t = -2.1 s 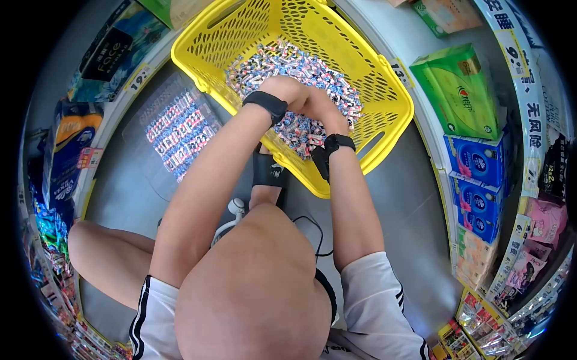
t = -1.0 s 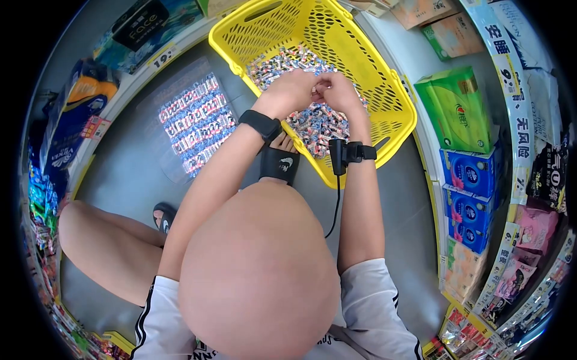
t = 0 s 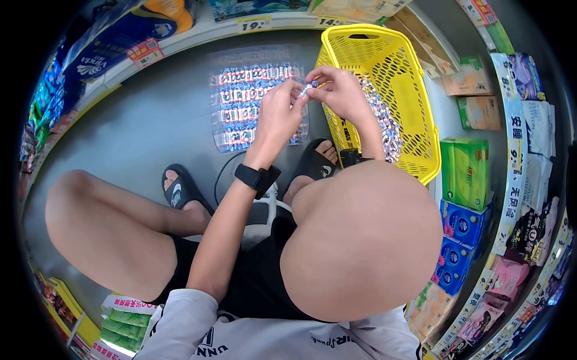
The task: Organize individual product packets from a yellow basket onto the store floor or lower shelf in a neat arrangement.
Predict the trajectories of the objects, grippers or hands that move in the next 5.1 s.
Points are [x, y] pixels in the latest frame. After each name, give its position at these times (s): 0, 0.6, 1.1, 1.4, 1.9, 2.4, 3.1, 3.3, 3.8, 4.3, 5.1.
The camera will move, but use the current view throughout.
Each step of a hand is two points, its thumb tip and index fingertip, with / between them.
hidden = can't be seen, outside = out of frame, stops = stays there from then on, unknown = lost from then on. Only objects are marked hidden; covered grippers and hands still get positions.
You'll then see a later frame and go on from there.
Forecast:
small blue and white wrapped candy: [305, 91] [271, 100] [259, 107] [259, 107] [258, 108] [258, 109] [257, 108] [256, 107] hidden hidden hidden
left hand: [307, 93]/[300, 88] [265, 105]/[262, 98] [252, 127]/[253, 114] [254, 128]/[255, 114] [256, 127]/[255, 112] [256, 126]/[256, 113] [257, 127]/[253, 112] [257, 124]/[252, 109] [259, 113]/[246, 93] [260, 112]/[246, 92] [258, 112]/[235, 91]
right hand: [309, 89]/[310, 77] [280, 92]/[283, 83] [265, 105]/[267, 98] [260, 106]/[263, 100] [260, 108]/[264, 100] [261, 106]/[263, 97] [259, 107]/[262, 98] [263, 102]/[263, 94] [260, 103]/[256, 87] stops

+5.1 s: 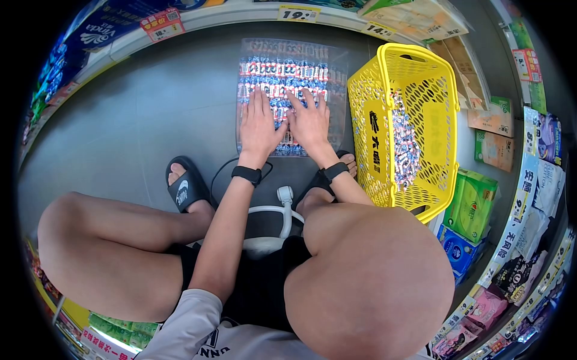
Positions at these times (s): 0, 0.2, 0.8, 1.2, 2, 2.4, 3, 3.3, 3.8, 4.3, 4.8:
left hand: [284, 117]/[262, 89] [285, 117]/[261, 89] [282, 113]/[264, 87] [291, 117]/[287, 106] [407, 162]/[406, 155] [414, 158]/[412, 156] [416, 152]/[413, 151] [410, 156]/[405, 152] [402, 157]/[399, 156] stops
right hand: [291, 110]/[290, 91] [290, 110]/[290, 91] [293, 109]/[291, 90] [307, 101]/[303, 94] [421, 138]/[417, 131] [417, 150]/[416, 144] [407, 152]/[404, 149] [404, 160]/[401, 152] [403, 158]/[403, 152] [408, 162]/[406, 153] [400, 162]/[399, 164]

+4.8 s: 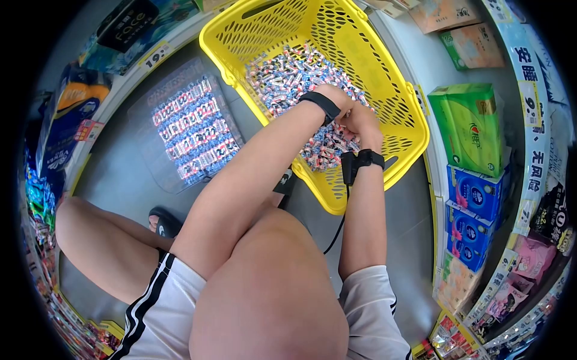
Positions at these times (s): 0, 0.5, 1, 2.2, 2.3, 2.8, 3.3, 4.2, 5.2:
small blue and white wrapped candy: hidden [352, 108] [326, 103] [186, 141] [188, 140] [197, 137] stops
left hand: [334, 113]/[336, 110] [339, 108]/[339, 105] [297, 105]/[310, 99] [178, 146]/[170, 134] [181, 145]/[173, 132] [182, 153]/[181, 146] [190, 167]/[189, 145] [190, 165]/[188, 145] [193, 164]/[195, 142]
right hand: [340, 119]/[342, 121] [341, 113]/[347, 105] [312, 108]/[316, 100] [189, 143]/[190, 130] [191, 143]/[192, 131] [204, 137]/[202, 129] [200, 136]/[204, 129] [204, 135]/[198, 126] [206, 136]/[199, 129]

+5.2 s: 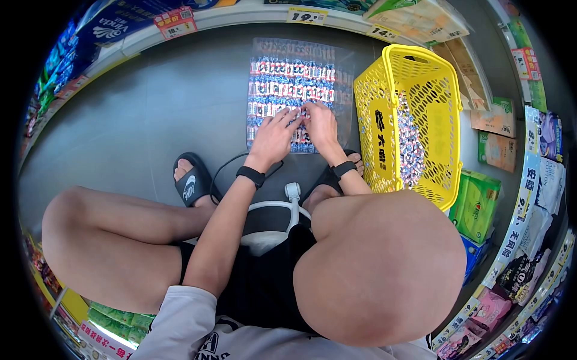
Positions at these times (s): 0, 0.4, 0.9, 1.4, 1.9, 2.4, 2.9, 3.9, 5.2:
right hand: [307, 116]/[306, 106] [307, 115]/[305, 104] [307, 116]/[304, 103] [316, 114]/[310, 105] [300, 114]/[305, 114] [301, 109]/[305, 110] [296, 99]/[309, 109] [301, 104]/[309, 110] [420, 138]/[424, 124]

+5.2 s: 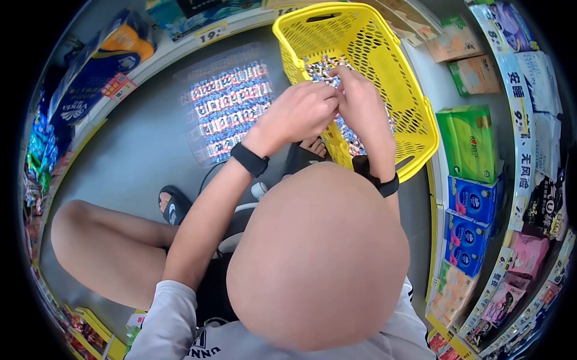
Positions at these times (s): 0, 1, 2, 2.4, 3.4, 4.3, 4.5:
small blue and white wrapped candy: hidden hidden hidden hidden [236, 102] [242, 115] [243, 115]
left hand: [333, 110]/[327, 106] [354, 109]/[356, 112] [358, 111]/[357, 111] [347, 103]/[349, 105] [236, 102]/[232, 88] [230, 136]/[234, 118] [233, 140]/[239, 119]
right hand: [341, 87]/[337, 71] [361, 125]/[358, 124] [363, 125]/[355, 118] [360, 109]/[358, 104] [242, 101]/[239, 92] [247, 114]/[249, 104] [248, 115]/[249, 109]

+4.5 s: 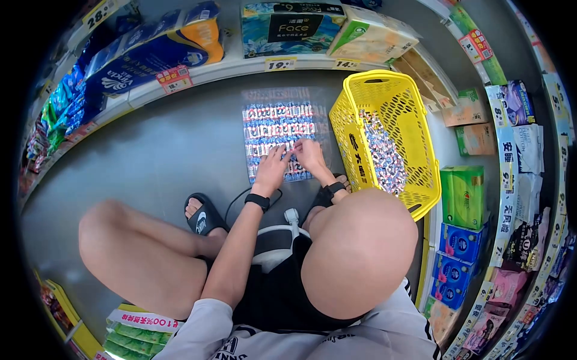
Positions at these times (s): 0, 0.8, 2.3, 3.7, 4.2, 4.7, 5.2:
left hand: [280, 166]/[289, 149] [280, 166]/[289, 147] [283, 163]/[289, 148] [351, 157]/[362, 150] [384, 159]/[383, 158] [388, 159]/[387, 157] [380, 160]/[377, 159]
right hand: [295, 147]/[296, 142] [297, 149]/[292, 144] [298, 149]/[292, 140] [371, 143]/[365, 134] [390, 155]/[387, 149] [389, 165]/[386, 162] [379, 170]/[376, 161]

